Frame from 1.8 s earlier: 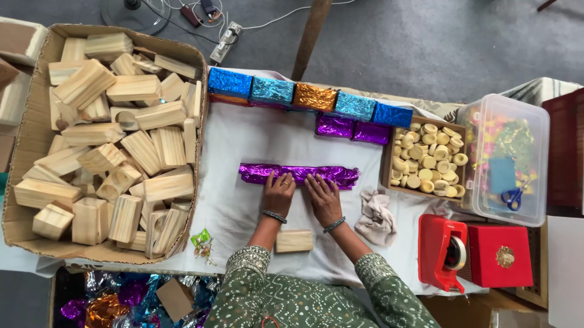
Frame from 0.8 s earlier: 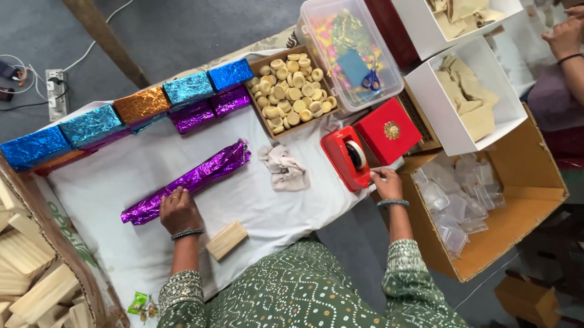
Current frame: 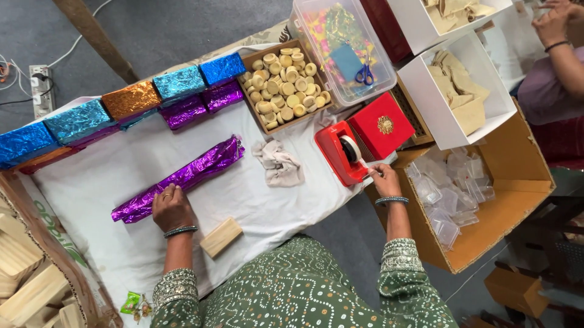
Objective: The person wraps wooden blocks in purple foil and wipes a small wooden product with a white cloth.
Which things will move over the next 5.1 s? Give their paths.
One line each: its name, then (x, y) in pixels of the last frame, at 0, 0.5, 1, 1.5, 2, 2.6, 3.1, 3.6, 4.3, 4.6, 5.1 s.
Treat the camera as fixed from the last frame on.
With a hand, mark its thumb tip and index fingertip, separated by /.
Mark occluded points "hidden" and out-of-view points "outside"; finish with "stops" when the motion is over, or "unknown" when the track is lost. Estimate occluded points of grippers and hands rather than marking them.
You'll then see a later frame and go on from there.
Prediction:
wooden block in purple foil: (180, 179) (179, 180) (181, 181) (193, 180) (197, 177) (197, 176) (189, 180) (197, 176) stops
strip of clear tape: (365, 165) (371, 182) hidden hidden hidden hidden hidden hidden hidden hidden hidden
left hand: (178, 188)/(178, 186) (179, 189)/(178, 186) (177, 193)/(178, 189) (190, 193)/(188, 186) (194, 192)/(191, 185) (193, 191)/(192, 183) (196, 200)/(189, 187) (163, 201)/(171, 209) (165, 189)/(157, 188) (163, 195)/(153, 196) (156, 194)/(141, 197)
right hand: (369, 170)/(371, 169) (371, 180)/(371, 182) (371, 194)/(375, 193) (207, 174)/(210, 173) (205, 172)/(209, 169) (220, 179)/(234, 175) (194, 183)/(187, 175) (187, 189)/(177, 188) (190, 196)/(175, 195) (186, 196)/(167, 185) (188, 197)/(169, 193)

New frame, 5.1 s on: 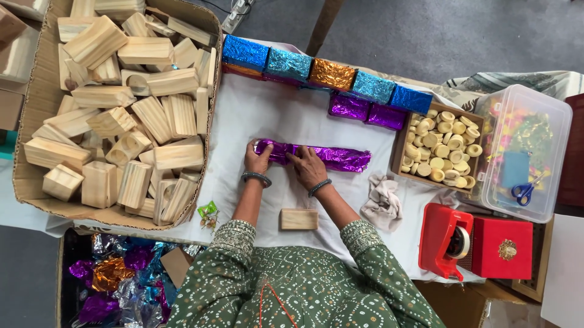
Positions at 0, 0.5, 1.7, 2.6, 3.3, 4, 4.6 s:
left hand: (271, 145)/(258, 138) (286, 151)/(283, 149) (295, 162)/(297, 135) (281, 141)/(279, 137) (280, 138)/(277, 139) (285, 149)/(289, 140) (308, 157)/(305, 143)
right hand: (296, 167)/(288, 153) (299, 164)/(298, 153) (318, 152)/(318, 139) (288, 162)/(288, 147) (289, 153)/(292, 150) (311, 149)/(316, 137) (317, 154)/(314, 146)

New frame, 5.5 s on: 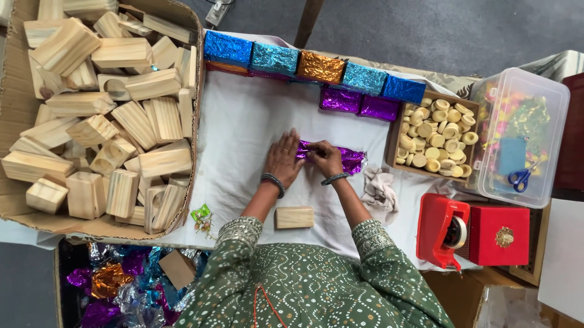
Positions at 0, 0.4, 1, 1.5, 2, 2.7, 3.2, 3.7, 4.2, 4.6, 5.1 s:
left hand: (304, 160)/(297, 132) (303, 159)/(299, 135) (306, 164)/(306, 137) (305, 162)/(306, 138) (309, 172)/(307, 137) (309, 171)/(307, 136) (312, 181)/(317, 144) (314, 180)/(323, 142) stops
right hand: (308, 154)/(307, 145) (303, 154)/(311, 139) (310, 154)/(308, 147) (310, 163)/(310, 147) (326, 149)/(329, 132) (325, 166)/(327, 155) (326, 157)/(329, 143) (330, 161)/(327, 156) (330, 163)/(325, 150) (349, 160)/(357, 152) (344, 160)/(347, 155)

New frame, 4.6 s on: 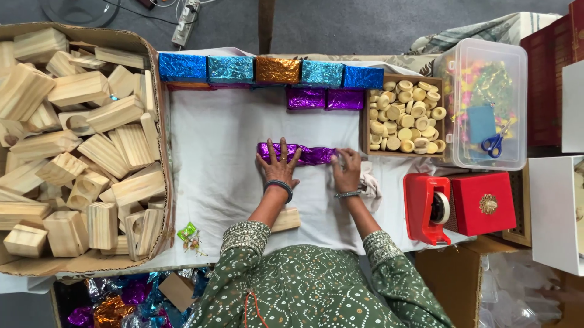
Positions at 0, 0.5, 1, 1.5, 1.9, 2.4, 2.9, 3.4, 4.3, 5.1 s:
left hand: (300, 182)/(301, 147) (299, 183)/(301, 147) (300, 184)/(303, 147) (300, 184)/(302, 147) (302, 181)/(301, 146) (303, 176)/(298, 146) (295, 172)/(281, 138) (279, 169)/(283, 157) (291, 159)/(266, 146) (274, 159)/(268, 147)
right hand: (328, 159)/(334, 149) (325, 159)/(328, 154) (328, 158)/(328, 153) (330, 159)/(321, 152) (321, 156)/(321, 151) (312, 147)/(314, 142) (298, 147)/(297, 142) (293, 150)/(292, 145) (293, 149)/(289, 145) (308, 156)/(307, 150)

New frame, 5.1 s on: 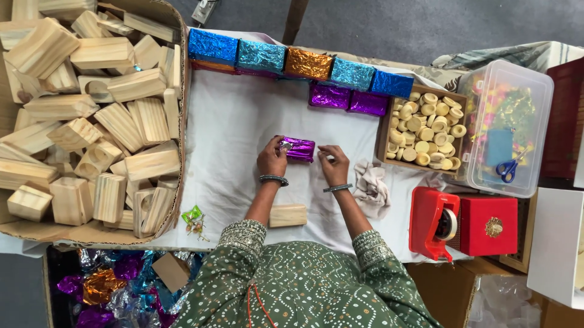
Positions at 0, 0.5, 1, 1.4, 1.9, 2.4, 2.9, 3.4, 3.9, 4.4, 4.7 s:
left hand: (286, 148)/(282, 136) (286, 148)/(281, 135) (287, 149)/(282, 135) (288, 147)/(283, 137) (286, 141)/(283, 135) (295, 152)/(289, 140) (296, 156)/(292, 150) (296, 153)/(292, 153) (294, 157)/(289, 154) (293, 173)/(295, 151) (288, 169)/(295, 152)
right hand: (321, 150)/(321, 144) (296, 149)/(300, 139) (296, 149)/(299, 141) (297, 151)/(299, 145) (306, 149)/(308, 143) (305, 149)/(308, 141) (302, 141)/(301, 134) (313, 136)/(308, 123) (300, 155)/(296, 145) (299, 151)/(294, 142) (312, 153)/(311, 140)

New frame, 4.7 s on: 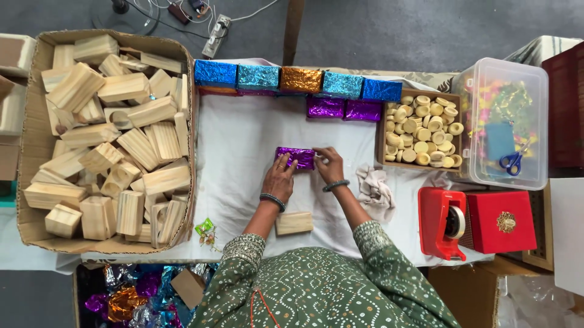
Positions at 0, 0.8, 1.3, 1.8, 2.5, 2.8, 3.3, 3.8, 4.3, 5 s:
left hand: (292, 176)/(296, 160) (296, 168)/(298, 160) (294, 161)/(297, 157) (292, 161)/(295, 158) (295, 166)/(296, 151) (294, 167)/(295, 153) (291, 171)/(295, 153) stops
right hand: (312, 159)/(309, 147) (302, 165)/(302, 153) (304, 162)/(303, 158) (304, 160)/(302, 154) (307, 164)/(299, 153) (303, 153)/(299, 143) (298, 144)/(299, 141) (359, 193)/(360, 190) (458, 247)/(459, 248) (455, 243)/(458, 243)

